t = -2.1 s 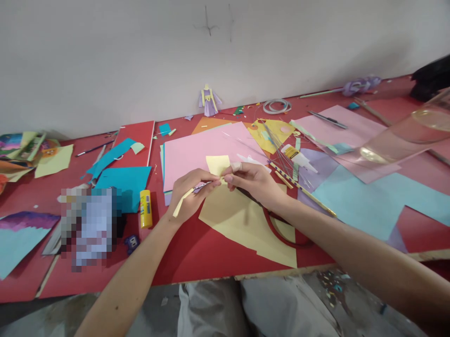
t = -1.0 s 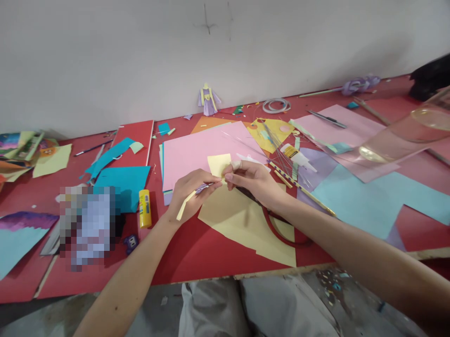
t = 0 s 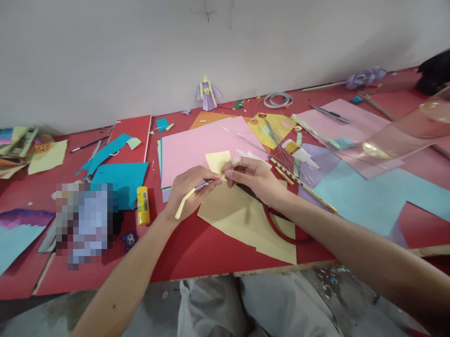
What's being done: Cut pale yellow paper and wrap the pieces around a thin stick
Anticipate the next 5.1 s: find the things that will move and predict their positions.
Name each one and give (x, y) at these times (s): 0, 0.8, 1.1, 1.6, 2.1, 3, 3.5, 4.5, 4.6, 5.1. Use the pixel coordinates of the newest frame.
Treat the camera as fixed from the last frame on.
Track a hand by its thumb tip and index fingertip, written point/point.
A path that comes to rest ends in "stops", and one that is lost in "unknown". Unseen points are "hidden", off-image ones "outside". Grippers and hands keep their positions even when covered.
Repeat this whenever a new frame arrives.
thin stick with pale yellow and purple paper wrapping: (200, 185) (200, 186) (200, 185) (200, 186) (198, 184) (195, 182) (195, 181) (195, 178) stops
right hand: (226, 172)/(224, 174) (225, 173)/(223, 175) (225, 173)/(224, 176) (224, 173)/(224, 176) (225, 173)/(223, 175) (221, 182)/(226, 180) stops

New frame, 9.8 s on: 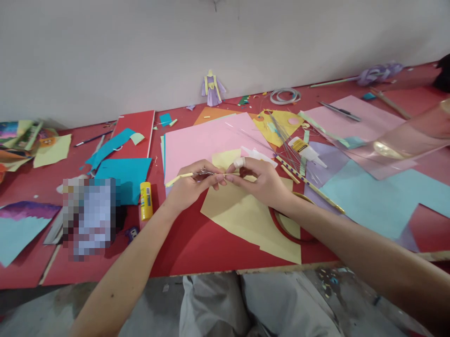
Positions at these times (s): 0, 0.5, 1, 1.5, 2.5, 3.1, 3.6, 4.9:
thin stick with pale yellow and purple paper wrapping: (200, 173) (201, 173) (201, 173) (202, 174) (202, 174) (202, 174) (202, 174) (203, 186)

